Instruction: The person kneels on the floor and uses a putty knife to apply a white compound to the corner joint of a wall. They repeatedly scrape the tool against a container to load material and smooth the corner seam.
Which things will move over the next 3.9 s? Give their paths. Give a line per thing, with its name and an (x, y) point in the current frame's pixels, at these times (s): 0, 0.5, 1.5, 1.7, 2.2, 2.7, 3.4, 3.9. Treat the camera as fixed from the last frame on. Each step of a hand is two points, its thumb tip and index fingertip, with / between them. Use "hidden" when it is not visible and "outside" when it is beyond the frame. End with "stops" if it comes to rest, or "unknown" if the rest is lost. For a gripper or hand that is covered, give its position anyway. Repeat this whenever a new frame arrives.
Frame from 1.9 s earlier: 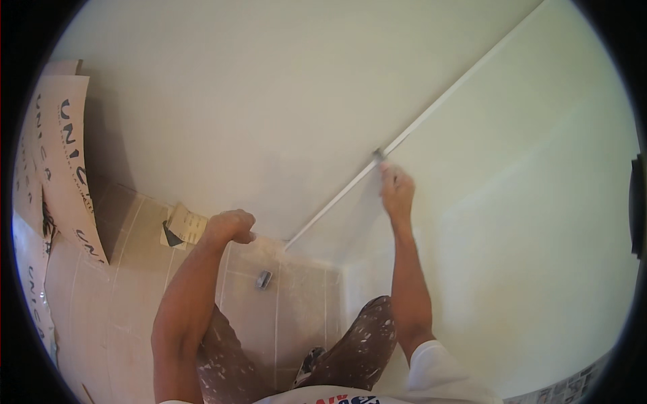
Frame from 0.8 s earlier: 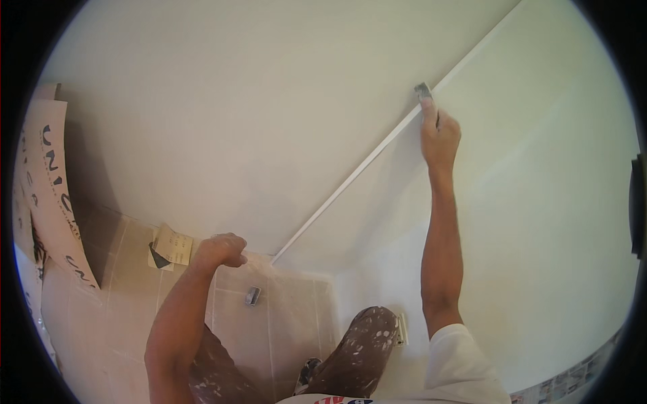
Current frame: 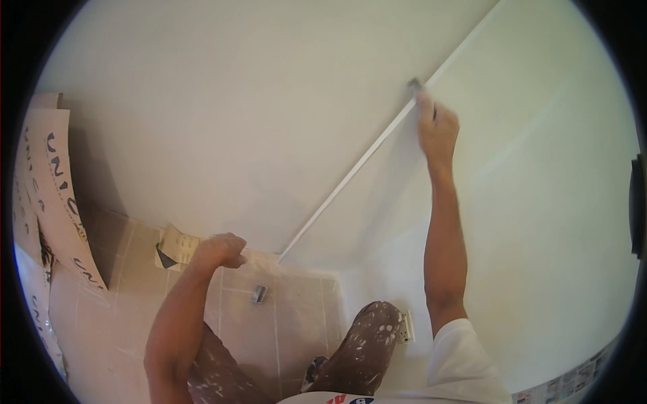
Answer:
folded gray sandpaper piece: (416, 88) (416, 107) (410, 102) (409, 110) (413, 82) (413, 99) (414, 78) (409, 107)
right hand: (425, 93)/(426, 118) (418, 108)/(420, 127) (419, 104)/(424, 133) (413, 116)/(414, 144) (421, 90)/(420, 118) (423, 103)/(421, 127) (423, 87)/(417, 112) (415, 105)/(418, 129)

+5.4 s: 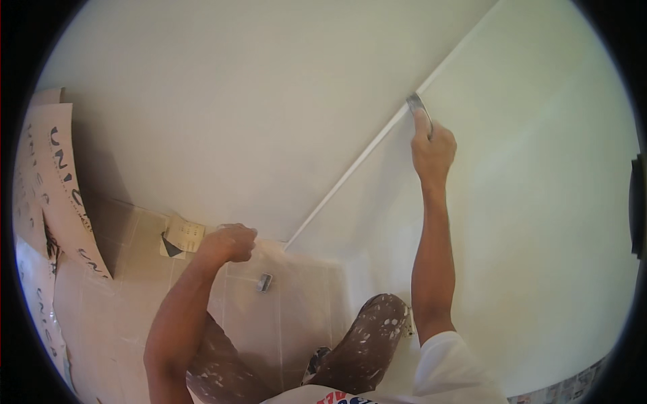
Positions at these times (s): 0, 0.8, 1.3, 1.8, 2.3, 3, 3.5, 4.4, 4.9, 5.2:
folded gray sandpaper piece: (417, 104) (415, 80) (417, 101) (415, 85) (409, 89) (403, 76) (409, 107) (399, 116) (401, 121) (397, 116)
left hand: (248, 247)/(248, 238) (247, 246)/(247, 237) (245, 246)/(244, 238) (245, 241)/(244, 232) (193, 239)/(189, 227) (197, 235)/(195, 225) (204, 233)/(202, 226) (293, 282)/(295, 281) (240, 267)/(246, 256) (239, 250)/(245, 243)
right hand: (419, 102)/(421, 124) (421, 89)/(419, 115) (420, 102)/(420, 121) (421, 102)/(420, 119) (418, 93)/(417, 110) (410, 88)/(409, 111) (417, 104)/(417, 122) (406, 122)/(408, 142) (403, 127)/(402, 144) (399, 123)/(400, 142)

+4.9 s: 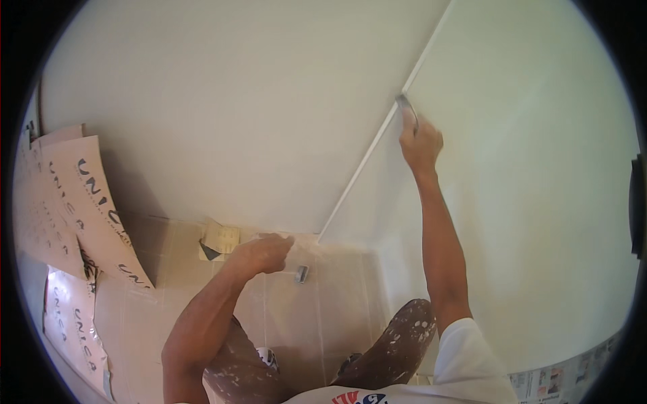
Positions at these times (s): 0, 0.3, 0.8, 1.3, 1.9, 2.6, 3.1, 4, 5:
folded gray sandpaper piece: (405, 105) (401, 102) (402, 87) (391, 171) (354, 235) (355, 242) (350, 242) (346, 240) (332, 235)
worn dark sandpaper strip: (301, 273) (301, 273) (301, 273) (301, 273) (301, 273) (301, 273) (301, 273) (311, 251) (325, 247)
left hand: (277, 259)/(282, 249) (275, 245)/(280, 238) (283, 249)/(290, 239) (274, 243)/(279, 211) outside outside (366, 367)/(377, 349) (316, 260)/(307, 256) (316, 248)/(316, 243)
right hand: (408, 111)/(410, 127) (404, 108)/(408, 125) (405, 97)/(410, 110) (397, 180)/(398, 195) (355, 240)/(366, 242) (358, 248)/(363, 245) (352, 249)/(355, 248) (347, 241)/(342, 239) (335, 241)/(333, 250)

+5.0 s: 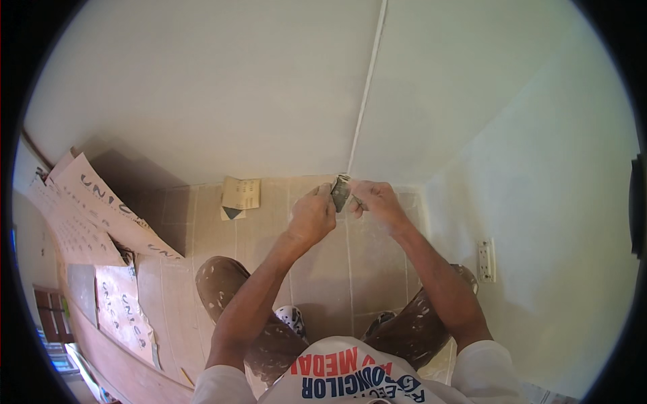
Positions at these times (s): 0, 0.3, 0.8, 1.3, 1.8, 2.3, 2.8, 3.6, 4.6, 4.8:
folded gray sandpaper piece: (346, 181) (378, 192) (366, 189) (346, 184) (365, 190) (353, 192) (347, 195) (353, 191) (355, 191) (365, 183)
worn dark sandpaper strip: (340, 196) (339, 185) (334, 189) (331, 186) (337, 190) (338, 228) (334, 230) (336, 226) (331, 203) (343, 200)
left hand: (328, 198)/(329, 191) (311, 179)/(318, 176) (334, 198)/(323, 194) (343, 193)/(343, 191) (327, 192)/(327, 178) (349, 205)/(343, 210) (342, 208)/(331, 219) (343, 199)/(345, 208) (330, 189)/(327, 182) (319, 183)/(332, 181)
right hand: (349, 189)/(349, 200) (357, 191)/(360, 199) (354, 192)/(356, 194) (346, 200)/(351, 170) (352, 200)/(356, 179) (356, 202)/(353, 199) (350, 201)/(353, 190) (365, 183)/(357, 190) (356, 188)/(349, 190) (363, 180)/(355, 181)

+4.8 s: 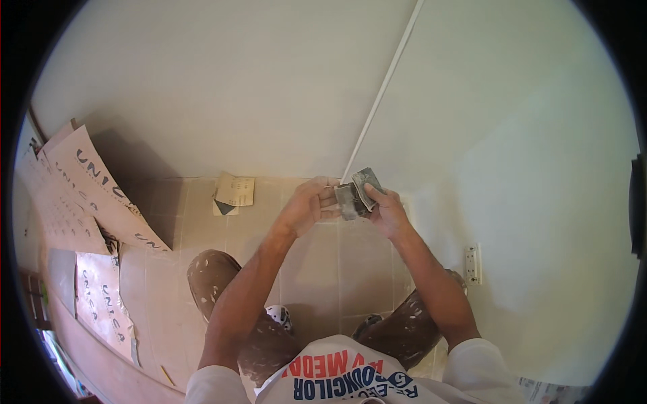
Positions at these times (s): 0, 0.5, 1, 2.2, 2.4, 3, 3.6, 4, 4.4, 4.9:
folded gray sandpaper piece: (368, 188) (364, 188) (367, 183) (361, 195) (363, 192) (359, 194) (365, 207) (353, 206) (353, 202) (351, 195)
worn dark sandpaper strip: (349, 201) (350, 205) (354, 208) (348, 208) (346, 210) (345, 208) (369, 186) (358, 184) (359, 182) (350, 210)
left hand: (327, 183)/(338, 183) (339, 202)/(342, 183) (348, 219)/(350, 208) (341, 220)/(348, 207) (339, 219)/(347, 201) (339, 208)/(344, 201) (348, 216)/(359, 195) (343, 197)/(344, 200) (340, 198)/(342, 195) (333, 204)/(325, 209)
right hand: (367, 185)/(358, 186) (365, 185)/(356, 187) (370, 181)/(363, 184) (362, 198)/(370, 197) (362, 195)/(372, 197) (363, 191)/(362, 192) (359, 208)/(365, 203) (363, 200)/(366, 189) (377, 186)/(373, 189) (374, 186)/(368, 189)

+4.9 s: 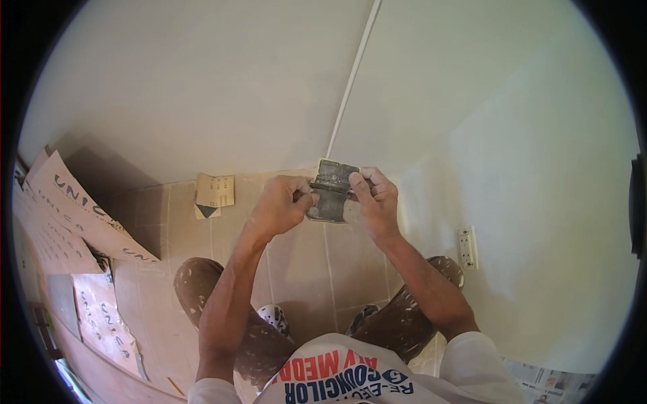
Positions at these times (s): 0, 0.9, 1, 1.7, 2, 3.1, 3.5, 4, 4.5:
folded gray sandpaper piece: (330, 187) (328, 197) (328, 198) (331, 203) (325, 207) (325, 207) (339, 196) (333, 195) (336, 204)
worn dark sandpaper strip: (331, 202) (330, 176) (332, 178) (330, 188) hidden hidden hidden hidden hidden
left hand: (312, 197)/(304, 204) (315, 198)/(320, 189) (317, 198)/(320, 189) (317, 187)/(326, 185) (317, 199)/(320, 201) (326, 189)/(315, 212) (330, 197)/(331, 197) (328, 201)/(332, 191) (331, 198)/(331, 199)
right hand: (354, 175)/(348, 178) (338, 193)/(331, 183) (338, 193)/(330, 183) (350, 197)/(337, 189) (347, 204)/(331, 181) (324, 214)/(329, 191) (346, 187)/(328, 202) (331, 202)/(330, 194) (338, 211)/(339, 195)

